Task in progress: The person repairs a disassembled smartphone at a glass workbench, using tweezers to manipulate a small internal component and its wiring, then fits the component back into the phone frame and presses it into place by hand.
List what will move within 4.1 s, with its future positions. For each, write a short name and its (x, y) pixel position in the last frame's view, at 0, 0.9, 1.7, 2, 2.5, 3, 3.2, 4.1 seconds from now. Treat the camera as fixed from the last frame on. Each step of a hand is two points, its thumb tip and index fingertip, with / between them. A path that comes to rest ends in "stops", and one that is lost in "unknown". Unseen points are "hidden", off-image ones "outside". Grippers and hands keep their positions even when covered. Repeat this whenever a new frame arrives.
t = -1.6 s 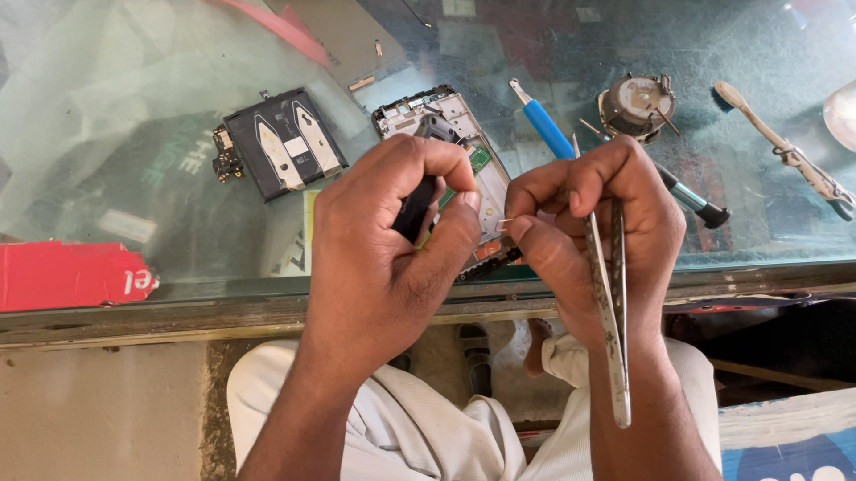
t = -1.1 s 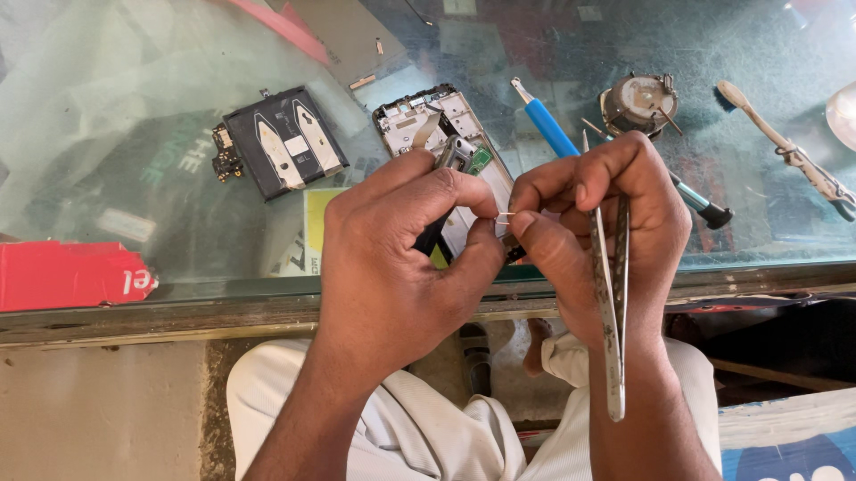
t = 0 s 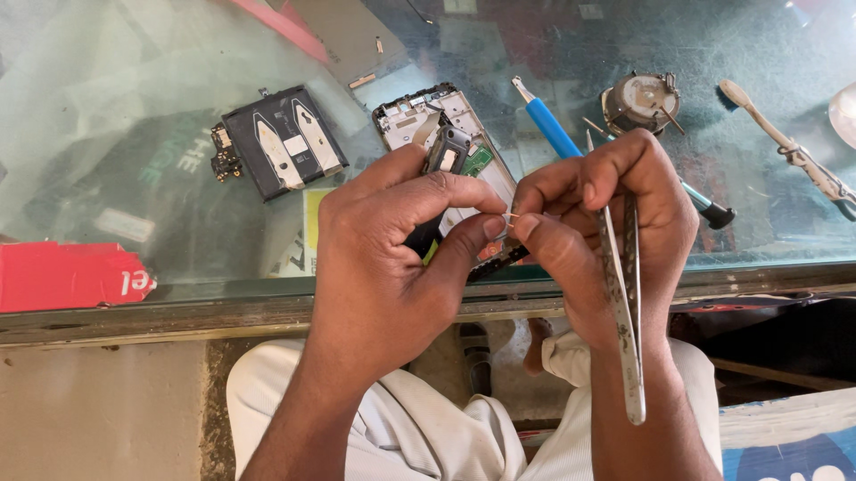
metal tweezers: (619, 283) (613, 284) (611, 280) (609, 287) (615, 280) (612, 282) (598, 280) (593, 263)
black phone speaker module: (436, 180) (453, 152) (435, 146) (417, 166) (443, 160) (456, 145) (460, 146) (414, 157)
left hand: (488, 220)/(498, 194) (489, 204)/(488, 192) (474, 194)/(469, 194) (471, 182)/(465, 182) (495, 210)/(496, 193) (482, 203)/(492, 190) (484, 206)/(495, 193) (435, 195)/(468, 133)
right hand: (529, 212)/(593, 206) (520, 216)/(585, 205) (521, 221)/(590, 205) (514, 232)/(581, 201) (518, 217)/(586, 202) (519, 216)/(586, 206) (516, 226)/(578, 207) (517, 202)/(589, 195)

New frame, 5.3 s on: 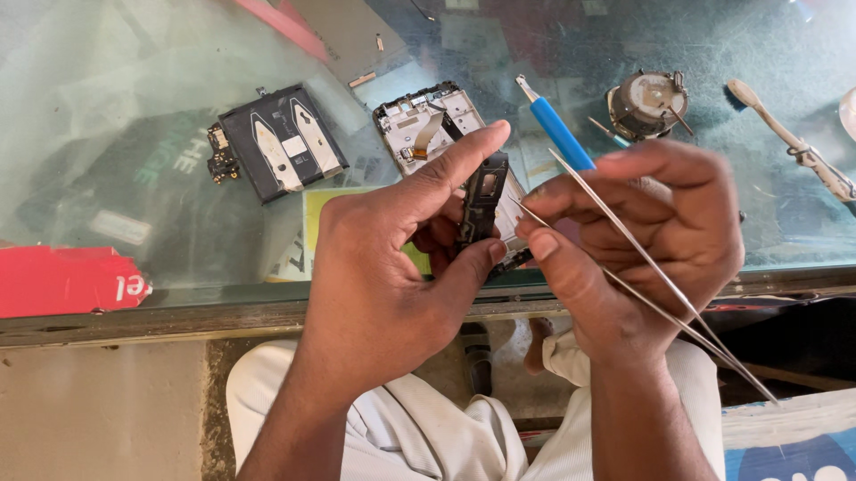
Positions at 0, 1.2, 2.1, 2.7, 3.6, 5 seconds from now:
metal tweezers: (649, 283) (626, 281) (636, 288) (635, 284) (608, 305) (644, 278)
black phone speaker module: (481, 204) (485, 217) (487, 218) (487, 217) (487, 221) (470, 206)
left hand: (492, 249)/(498, 121) (493, 260)/(506, 139) (503, 254)/(506, 136) (495, 256)/(505, 136) (489, 259)/(513, 139) (483, 226)/(494, 145)
right hand: (547, 220)/(590, 176) (530, 203)/(558, 199) (531, 212)/(556, 214) (533, 210)/(556, 210) (517, 216)/(550, 222) (547, 218)/(596, 184)

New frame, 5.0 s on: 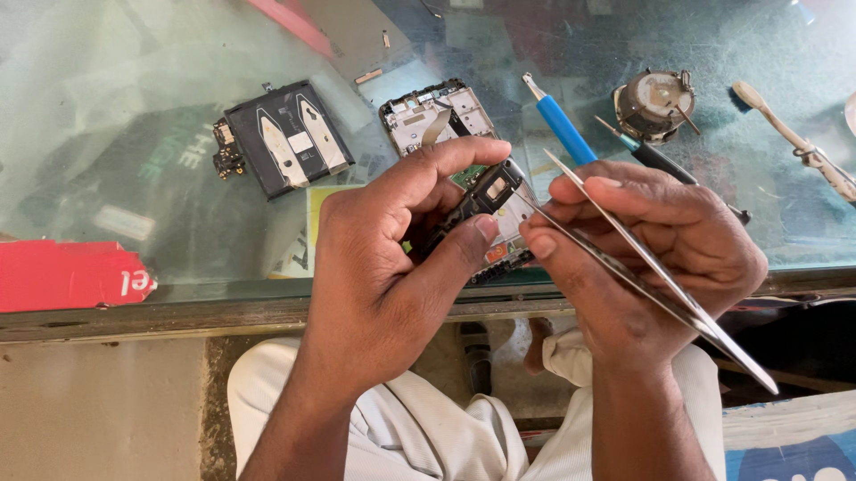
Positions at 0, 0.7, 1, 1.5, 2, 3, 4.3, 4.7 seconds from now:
metal tweezers: (649, 278) (641, 281) (636, 282) (617, 307) (595, 334) (627, 320) (707, 240) (737, 255)
black phone speaker module: (475, 204) (469, 211) (469, 213) (466, 217) (466, 224) (466, 222) (482, 179) (464, 99)
left hand: (488, 225)/(500, 143) (465, 230)/(498, 173) (463, 235)/(463, 168) (464, 228)/(465, 170) (465, 231)/(468, 171) (475, 232)/(482, 184) (479, 204)/(490, 119) (465, 128)/(517, 69)
right hand: (551, 216)/(601, 183) (534, 211)/(579, 186) (532, 213)/(572, 192) (524, 215)/(555, 219) (517, 225)/(550, 242) (525, 218)/(558, 236) (656, 183)/(661, 98) (640, 185)/(631, 127)

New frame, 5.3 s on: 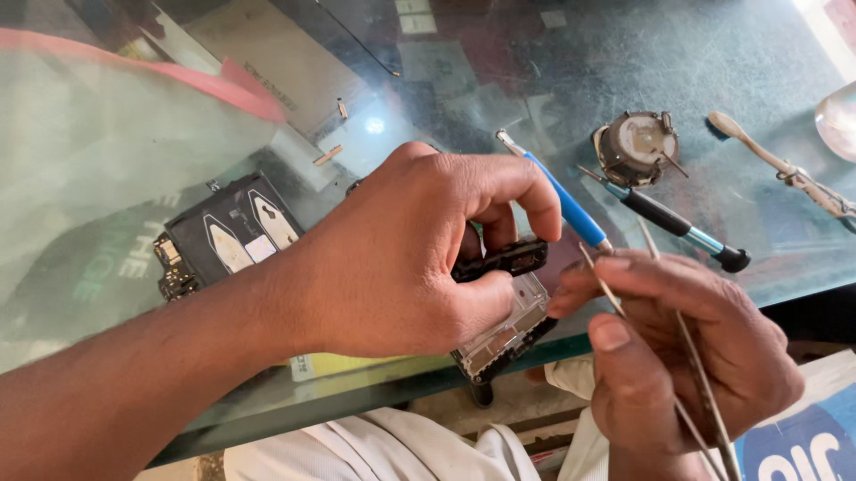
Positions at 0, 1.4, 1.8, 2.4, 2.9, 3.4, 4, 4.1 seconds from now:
metal tweezers: (679, 367) (654, 373) (654, 369) (659, 366) (656, 363) (654, 365) (646, 360) (648, 360)
black phone speaker module: (502, 261) (514, 249) (515, 247) stops
left hand: (500, 283)/(533, 247) (515, 274)/(510, 214) (509, 272)/(503, 215) (513, 273)/(504, 210) (510, 272)/(505, 213) (518, 267)/(520, 203) (522, 267)/(549, 214) (520, 269)/(547, 215)
right hand: (592, 285)/(610, 244) (551, 288)/(583, 268) (558, 279)/(588, 267) (562, 270)/(595, 263) (559, 262)/(589, 264) (568, 263)/(605, 268) (557, 261)/(593, 259) (557, 262)/(593, 263)

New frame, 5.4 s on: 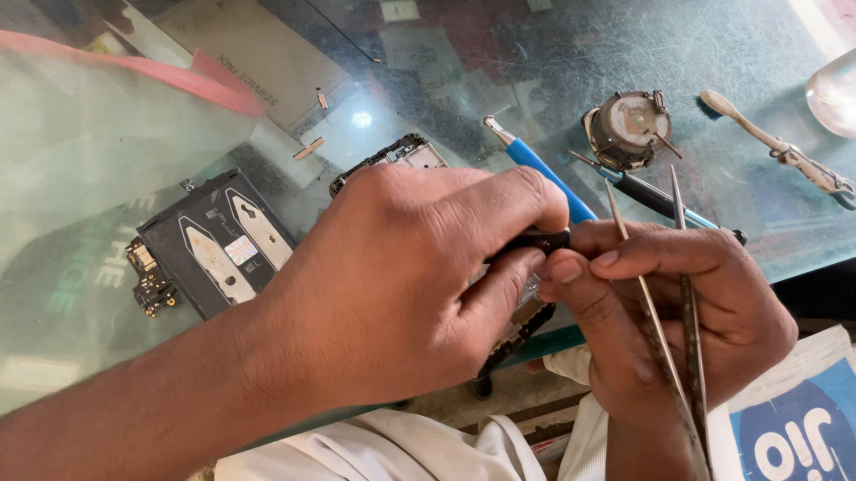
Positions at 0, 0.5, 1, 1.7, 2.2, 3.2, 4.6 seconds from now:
metal tweezers: (675, 331) (677, 334) (672, 335) (667, 340) (678, 333) (711, 339) (684, 339)
black phone speaker module: (528, 243) (559, 237) (551, 243) (548, 244) (545, 244) (514, 223) (517, 228)
left hand: (535, 262)/(546, 225) (525, 261)/(533, 229) (512, 244)/(518, 203) (530, 255)/(522, 239) (500, 217)/(489, 197) (500, 246)/(554, 167) (506, 247)/(554, 190)
right hand: (568, 251)/(614, 253) (580, 249)/(625, 253) (569, 249)/(609, 259) (559, 262)/(604, 266) (576, 252)/(614, 260) (645, 255)/(640, 233) (585, 259)/(610, 263)

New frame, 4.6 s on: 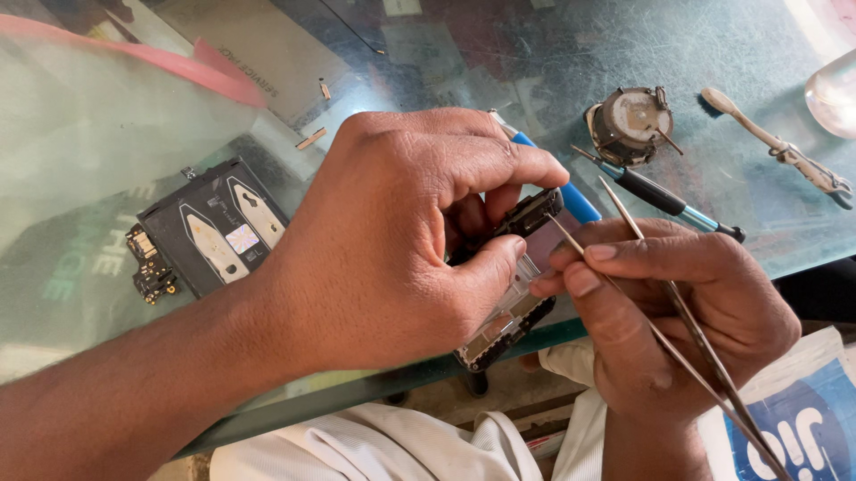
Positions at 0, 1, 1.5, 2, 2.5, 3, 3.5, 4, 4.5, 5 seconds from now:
metal tweezers: (682, 334) (665, 335) (668, 332) (657, 338) (667, 332) (660, 337) (665, 334) (662, 334) stops
black phone speaker module: (519, 222) (515, 220) (518, 221) (515, 221) (514, 219) (473, 210) (510, 162) (497, 195) (515, 204) hidden
left hand: (507, 241)/(556, 184) (521, 243)/(547, 188) (527, 251)/(553, 189) (517, 245)/(547, 187) (510, 246)/(538, 188) (490, 211)/(544, 181) (492, 214)/(510, 209) (492, 213)/(533, 176) (507, 236)/(548, 150) (493, 246)/(564, 172)
right hand: (585, 254)/(610, 259) (571, 257)/(601, 265) (578, 255)/(609, 259) (565, 256)/(591, 254) (576, 255)/(609, 259) (569, 258)/(597, 259) (568, 265)/(595, 261) (566, 266)/(597, 261) (564, 256)/(597, 244) (563, 259)/(591, 248)

